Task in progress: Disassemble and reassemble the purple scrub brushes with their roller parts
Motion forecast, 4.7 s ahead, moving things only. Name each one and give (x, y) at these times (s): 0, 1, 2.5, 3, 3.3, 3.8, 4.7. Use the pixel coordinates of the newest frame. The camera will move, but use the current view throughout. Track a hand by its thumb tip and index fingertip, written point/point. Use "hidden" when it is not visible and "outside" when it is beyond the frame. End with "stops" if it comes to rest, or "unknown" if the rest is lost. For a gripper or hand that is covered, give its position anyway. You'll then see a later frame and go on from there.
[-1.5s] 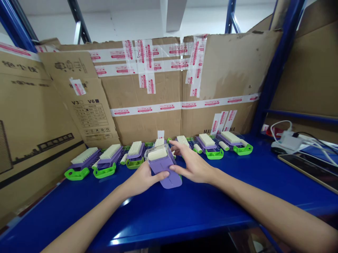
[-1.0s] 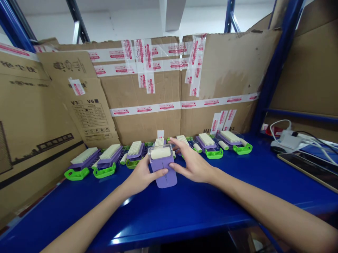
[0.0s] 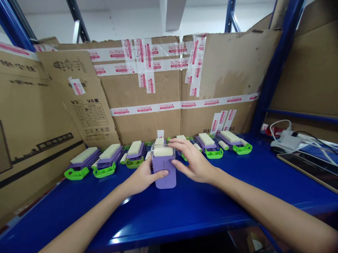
purple scrub brush with cream roller: (164, 167) (165, 170) (166, 169) (166, 171) (165, 170) (161, 163) (157, 158)
clear plastic roller cap: (163, 150) (177, 161) (178, 160) (179, 158) (201, 135) (193, 136) (181, 161)
left hand: (167, 170)/(165, 155) (167, 174)/(166, 153) (168, 172)/(168, 154) (170, 170)/(168, 155) (166, 164)/(164, 154) (162, 159)/(159, 148) (158, 153)/(154, 145)
right hand: (173, 162)/(168, 147) (170, 168)/(167, 156) (173, 167)/(169, 156) (174, 160)/(172, 154) (197, 137)/(196, 130) (189, 138)/(187, 132) (185, 157)/(181, 154)

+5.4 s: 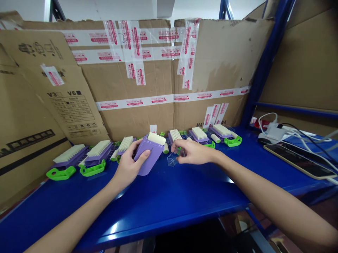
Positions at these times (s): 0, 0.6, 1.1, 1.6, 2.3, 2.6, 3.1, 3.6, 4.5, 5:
purple scrub brush with cream roller: (149, 154) (152, 156) (152, 156) (152, 155) (144, 153) (148, 156) (152, 160) (157, 165) stops
clear plastic roller cap: (173, 158) (177, 159) (177, 163) (185, 161) (191, 158) (191, 158) hidden hidden hidden hidden
left hand: (150, 149)/(146, 141) (153, 152)/(150, 141) (152, 151)/(149, 141) (152, 152)/(148, 141) (137, 141)/(147, 145) (140, 141)/(150, 147) unknown
right hand: (179, 159)/(173, 153) (179, 164)/(179, 157) (180, 168)/(177, 159) (188, 165)/(186, 156) (182, 152)/(192, 150) (176, 145)/(182, 146) (165, 152)/(168, 147) (157, 164)/(163, 139) (159, 160)/(164, 137) (161, 157)/(166, 145)

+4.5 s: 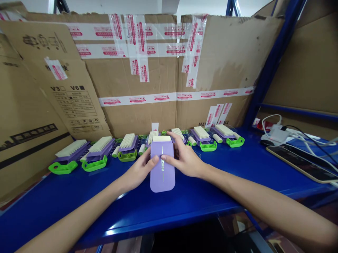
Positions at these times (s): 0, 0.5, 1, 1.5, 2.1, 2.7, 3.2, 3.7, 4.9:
purple scrub brush with cream roller: (162, 164) (160, 165) (160, 146) (157, 146) (159, 147) (160, 152) stops
left hand: (159, 154)/(163, 145) (152, 152)/(161, 146) (147, 143)/(161, 149) (157, 155)/(144, 138) (160, 155)/(151, 140) (161, 161)/(156, 143) (160, 161)/(159, 141) (158, 159)/(160, 141) (156, 155)/(160, 143)
right hand: (161, 158)/(166, 135) (163, 154)/(168, 143) (171, 146)/(175, 132) (172, 141)/(172, 134) (178, 137)/(173, 133) (178, 137)/(173, 135) (177, 139)/(172, 137) (173, 136)/(174, 145) (172, 137)/(178, 148)

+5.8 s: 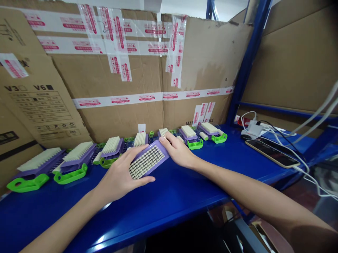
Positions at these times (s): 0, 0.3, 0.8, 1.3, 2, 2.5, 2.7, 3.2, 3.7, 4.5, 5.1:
purple scrub brush with cream roller: (148, 160) (148, 160) (147, 159) (148, 158) (148, 159) (148, 160) (150, 163) (151, 167) stops
left hand: (154, 175)/(148, 145) (150, 168)/(148, 145) (148, 165)/(146, 146) (149, 165)/(147, 145) (149, 167)/(147, 146) (150, 169)/(148, 146) (152, 175)/(150, 146) (154, 176)/(150, 145) (149, 171)/(150, 146) stops
right hand: (159, 137)/(166, 146) (160, 138)/(166, 145) (159, 139)/(167, 144) (159, 138)/(169, 147) (161, 137)/(171, 146) (160, 140)/(171, 147) (159, 145)/(166, 149) (155, 149)/(153, 148) (152, 153)/(161, 154) (155, 148)/(157, 152) (150, 154)/(151, 150)

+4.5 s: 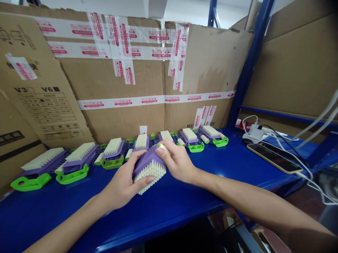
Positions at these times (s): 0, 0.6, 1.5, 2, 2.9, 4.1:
right hand: (156, 150)/(158, 154) (151, 157)/(152, 153) (156, 152)/(154, 150) (157, 152)/(154, 151) (156, 151)/(154, 147) (152, 165)/(148, 153)

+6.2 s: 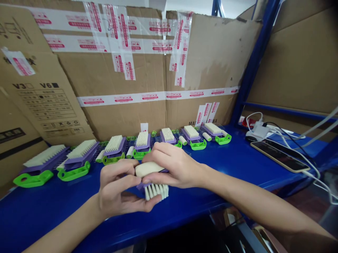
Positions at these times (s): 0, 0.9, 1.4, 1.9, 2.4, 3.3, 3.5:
left hand: (159, 188)/(138, 186) (157, 188)/(125, 199) (160, 181)/(125, 192) stops
right hand: (141, 187)/(145, 167) (138, 192)/(142, 169) (140, 176)/(142, 164) (140, 173)/(142, 162) (142, 172)/(143, 162) (145, 166)/(144, 158) (147, 164)/(144, 154)

